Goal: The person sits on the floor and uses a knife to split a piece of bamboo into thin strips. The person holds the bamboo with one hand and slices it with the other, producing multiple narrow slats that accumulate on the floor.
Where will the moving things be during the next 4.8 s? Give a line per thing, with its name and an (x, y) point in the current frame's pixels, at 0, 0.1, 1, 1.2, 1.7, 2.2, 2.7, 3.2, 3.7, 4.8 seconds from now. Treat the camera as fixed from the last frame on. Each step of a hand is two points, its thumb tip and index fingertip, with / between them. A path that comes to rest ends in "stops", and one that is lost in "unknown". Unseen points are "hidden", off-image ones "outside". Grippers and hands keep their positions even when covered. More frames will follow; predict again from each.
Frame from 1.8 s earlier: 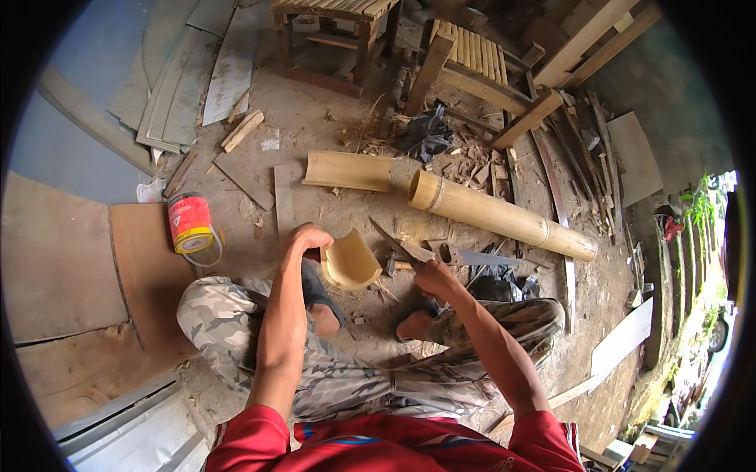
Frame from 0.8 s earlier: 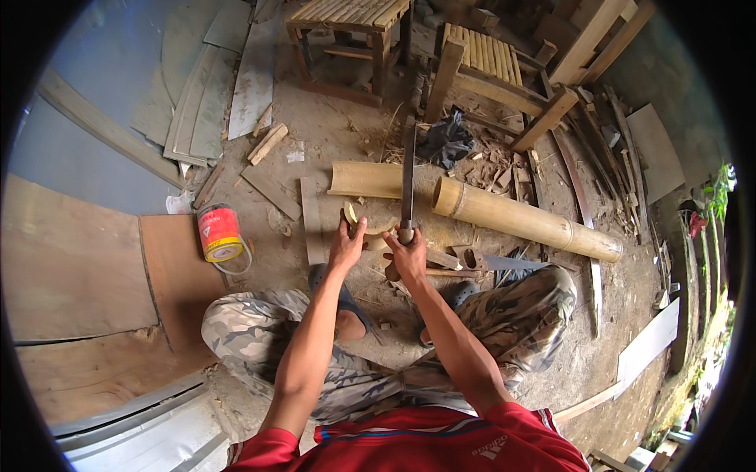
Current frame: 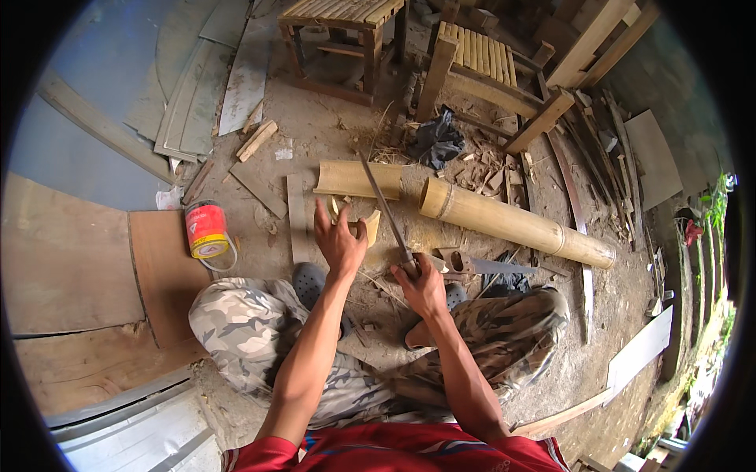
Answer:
long knife with dark handle: (389, 216) (385, 226) (371, 249) stops
left hand: (360, 221)/(346, 205) (364, 228)/(357, 216) (354, 233)/(342, 216) (359, 236)/(334, 209) (359, 241)/(329, 204) (360, 242)/(329, 204) (366, 245)/(332, 205) (365, 245)/(332, 205) (362, 241)/(329, 203) (361, 239)/(328, 203)
right hand: (397, 268)/(410, 260) (399, 277)/(411, 266) (390, 303)/(401, 287) (389, 304)/(399, 290) (384, 310)/(397, 294) (387, 309)/(400, 291) (390, 313)/(401, 294) (386, 314)/(399, 296) (379, 310)/(395, 296) (379, 309)/(396, 296)

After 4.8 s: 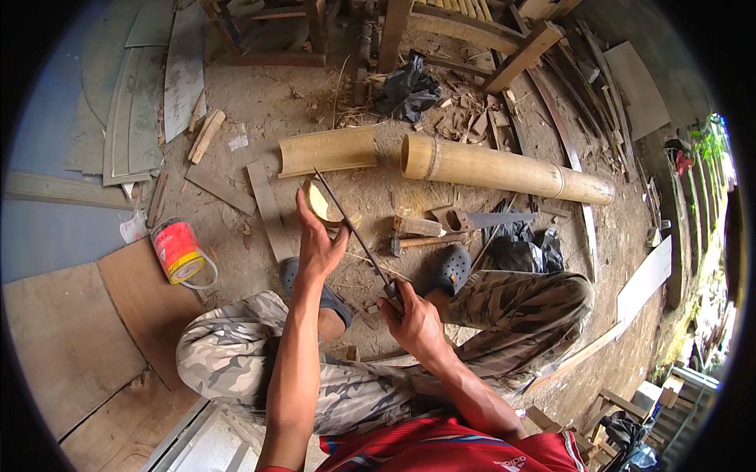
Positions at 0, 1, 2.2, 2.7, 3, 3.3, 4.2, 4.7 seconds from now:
long knife with dark handle: (358, 238) (371, 255) (358, 230) (369, 222) (368, 217) (374, 220) (358, 228) (353, 221)
short half-round bamboo piece: (326, 210) hidden (333, 225) (330, 206) (333, 212) (337, 205) (324, 214) (323, 215)
left hand: (344, 224)/(297, 191) (373, 134)/(321, 79) (326, 147)/(304, 114) (248, 166)/(239, 164) (251, 162)/(240, 161) (242, 158)/(235, 159) (247, 164)/(246, 174) (300, 183)/(272, 186)
right hand: (382, 303)/(397, 283) (385, 299)/(396, 294) (386, 294)/(396, 287) (393, 296)/(403, 290) (389, 283)/(398, 276) (392, 288)/(403, 283) (387, 296)/(397, 289) (383, 284)/(392, 276)

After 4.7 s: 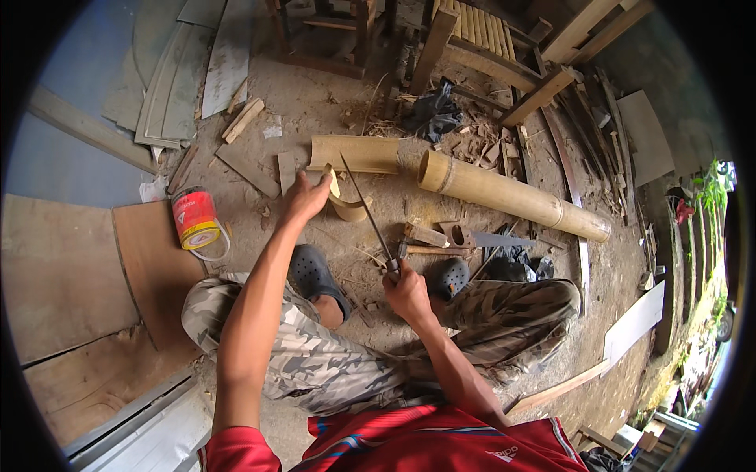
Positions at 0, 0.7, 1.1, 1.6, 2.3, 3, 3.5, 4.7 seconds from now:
long knife with dark handle: (370, 216) (366, 219) (377, 217) (388, 197) (375, 210) (378, 204) (355, 210) (383, 204)
short half-round bamboo piece: (345, 204) (342, 201) (350, 196) (350, 182) (350, 200) (348, 198) (333, 201) (354, 195)
left hand: (329, 173)/(300, 174) (335, 187)/(330, 194) (311, 156)/(295, 185) (258, 133)/(259, 165) (266, 127)/(267, 153) (276, 131)/(273, 156) (275, 134)/(269, 155) (254, 118)/(262, 146)
right hand: (388, 276)/(397, 272) (372, 282)/(382, 283) (382, 269)/(393, 264) (396, 273)/(404, 269) (397, 270)/(401, 261) (394, 266)/(398, 254) (380, 269)/(383, 257) (399, 267)/(402, 256)

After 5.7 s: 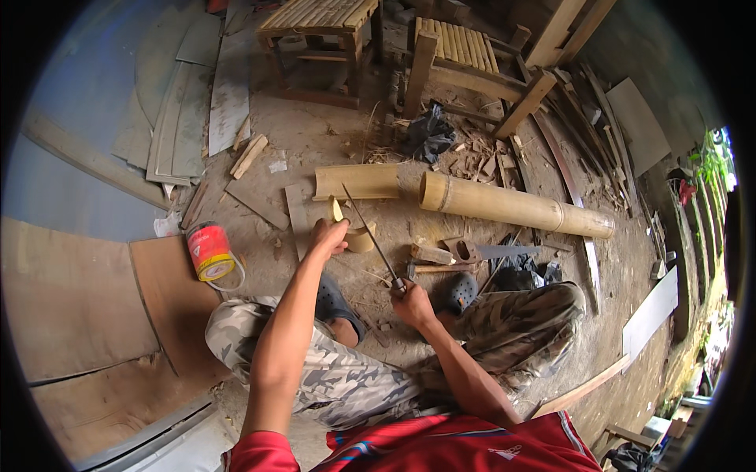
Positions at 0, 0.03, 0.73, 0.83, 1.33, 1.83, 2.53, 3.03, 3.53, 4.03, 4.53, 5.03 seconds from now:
long knife with dark handle: (372, 238) (374, 238) (370, 246) (372, 246) (407, 222) (409, 243) (404, 278) (405, 255) (382, 234) (379, 245) stops
short half-round bamboo piece: (353, 232) (355, 232) (348, 226) (346, 226) (340, 226) (342, 220) (344, 221) (351, 219) (355, 223) stops
left hand: (345, 214)/(337, 220) (345, 219)/(339, 224) (343, 224)/(342, 225) (338, 225)/(337, 225) (331, 227)/(328, 223) (334, 214)/(324, 211) (328, 209)/(329, 211) (338, 205)/(317, 188) (358, 223)/(353, 217) (367, 239)/(360, 231) (362, 238)/(358, 228) (361, 238)/(354, 227)
right hand: (396, 291)/(397, 286) (394, 295)/(396, 289) (382, 311)/(382, 307) (380, 312)/(378, 307) (404, 285)/(407, 281) (407, 291)/(414, 290) (407, 313)/(417, 323) (406, 296)/(419, 297) (398, 289)/(411, 286) (395, 300)/(408, 297) stops

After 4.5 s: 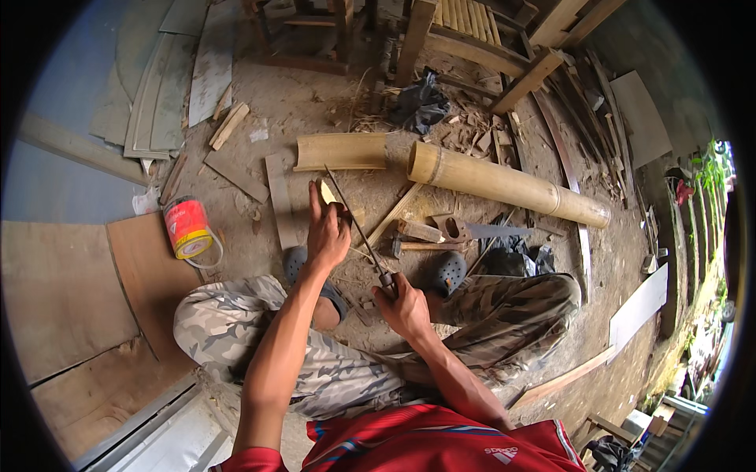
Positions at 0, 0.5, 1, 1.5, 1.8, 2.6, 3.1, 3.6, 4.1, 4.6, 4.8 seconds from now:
long knife with dark handle: (359, 230) (357, 229) (357, 228) (362, 228) (360, 218) (365, 219) (351, 221) (344, 226) (344, 223) (342, 221) (346, 217)
short half-round bamboo piece: (333, 204) (335, 205) (336, 205) (336, 208) (335, 206) (340, 213) (331, 216) (323, 220) (324, 215) stops
left hand: (341, 217)/(337, 206) (340, 217)/(332, 204) (341, 216)/(335, 205) (348, 213)/(340, 210) (349, 211)/(340, 209) (335, 200)/(336, 209) (322, 205)/(322, 215) (317, 208)/(322, 214) (316, 206)/(323, 212) stops
right hand: (377, 290)/(390, 285) (376, 289)/(390, 286) (375, 290)/(389, 284) (379, 287)/(392, 284) (376, 278)/(389, 276) (382, 279)/(390, 278) (374, 279)/(381, 278) stops

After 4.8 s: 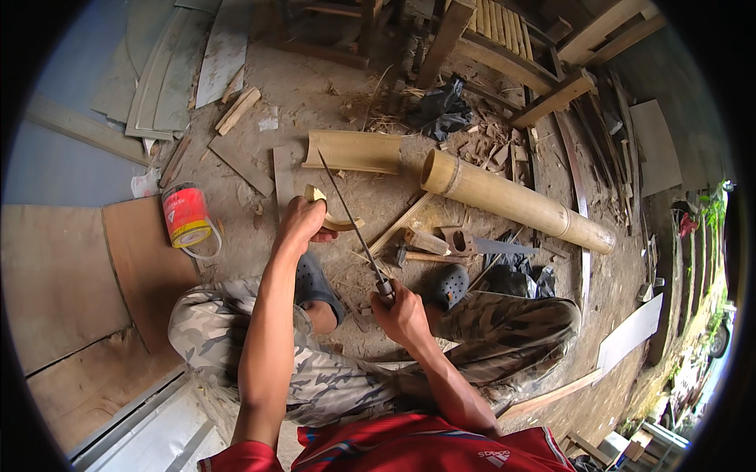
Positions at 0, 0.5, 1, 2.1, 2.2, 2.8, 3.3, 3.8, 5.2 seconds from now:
long knife with dark handle: (354, 224) (356, 204) (366, 214) (348, 215) (344, 214) (348, 208) (342, 200) (352, 197) (366, 187)
short half-round bamboo piece: (330, 216) (333, 205) (352, 215) (329, 211) (323, 210) (329, 210) (322, 200) (330, 199) (344, 191)
left hand: (322, 208)/(328, 209) (287, 168)/(281, 185) (338, 189)/(323, 184) (318, 196)/(315, 205) (314, 195)/(312, 203) (306, 171)/(302, 193) (267, 152)/(260, 172) (266, 153)/(259, 166) (274, 154)/(267, 165)
right hand: (378, 295)/(384, 294) (372, 269)/(381, 269) (381, 279)/(389, 274) (371, 280)/(377, 277) (368, 278)/(376, 275) (364, 274)/(376, 267) (363, 255)/(371, 250) (375, 256)/(384, 244) (383, 258)/(393, 242)

